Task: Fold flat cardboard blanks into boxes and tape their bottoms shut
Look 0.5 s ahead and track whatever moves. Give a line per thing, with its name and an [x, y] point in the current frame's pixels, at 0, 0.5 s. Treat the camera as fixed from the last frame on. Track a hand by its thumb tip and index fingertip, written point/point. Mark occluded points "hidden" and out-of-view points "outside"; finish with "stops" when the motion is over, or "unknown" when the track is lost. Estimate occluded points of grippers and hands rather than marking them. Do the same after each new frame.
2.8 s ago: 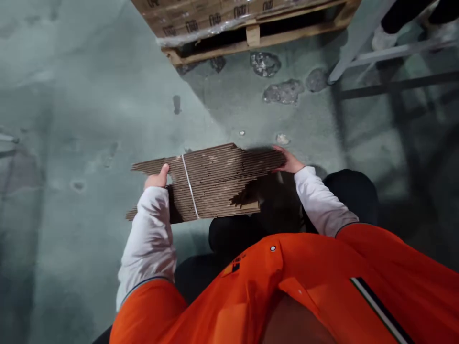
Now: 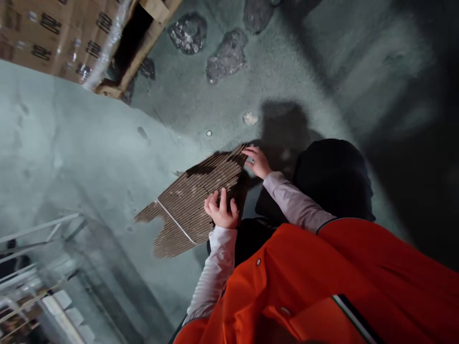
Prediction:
right hand: [245, 162]/[239, 152] [241, 159]/[228, 154]

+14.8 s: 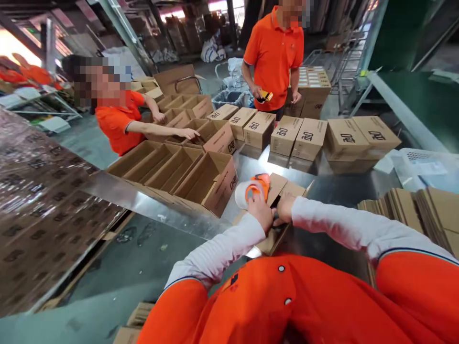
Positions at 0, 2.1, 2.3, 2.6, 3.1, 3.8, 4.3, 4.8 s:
orange tape dispenser: [254, 190] [277, 199] [277, 199] [277, 197] [216, 287] [232, 262] [241, 248] [225, 266]
printed brown cardboard box: [274, 218] [278, 212] [277, 211] [272, 213] [273, 210] [286, 204] [297, 197] [235, 184]
left hand: [269, 206]/[261, 203] [278, 213]/[273, 192] [277, 212]/[273, 191] [283, 208]/[275, 189] [218, 301]/[219, 271] unknown
right hand: [265, 224]/[271, 214] [301, 164]/[304, 170] unknown

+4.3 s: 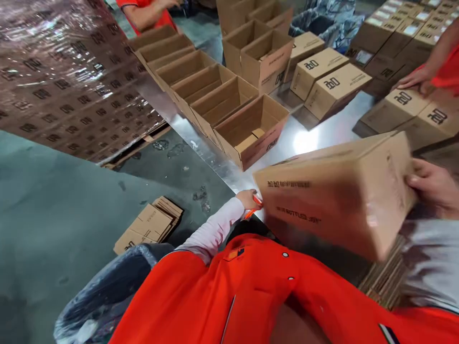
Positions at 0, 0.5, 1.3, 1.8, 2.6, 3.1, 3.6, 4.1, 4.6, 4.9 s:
orange tape dispenser: [253, 204] [234, 208] [328, 268] [362, 237] [294, 208] [329, 220] [328, 196] [328, 171] [331, 173] [332, 175]
printed brown cardboard box: [337, 191] [276, 144] stops
printed brown cardboard box: hidden hidden outside outside [347, 216] [373, 237] [411, 263] [369, 237] [378, 244] [384, 249]
left hand: [258, 204]/[254, 197] [237, 212]/[240, 201] [320, 275]/[332, 263] [374, 262]/[359, 237] [301, 210]/[297, 202] [360, 223]/[333, 216] [337, 197]/[322, 192] [340, 190]/[329, 187] unknown
right hand: [384, 160]/[387, 166] [252, 176]/[256, 152] outside unknown

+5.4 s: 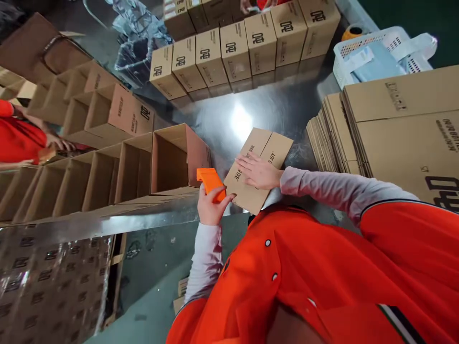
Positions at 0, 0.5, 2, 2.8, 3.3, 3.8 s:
orange tape dispenser: [211, 184] [211, 187] [245, 171] [255, 160] stops
left hand: [231, 195]/[222, 189] [231, 203]/[223, 197] [248, 189]/[242, 166] [256, 174]/[251, 153] stops
right hand: [241, 181]/[234, 166] [242, 182]/[234, 168] [263, 135]/[268, 142] [282, 110]/[285, 117] [267, 122]/[273, 135] [249, 135]/[265, 137]

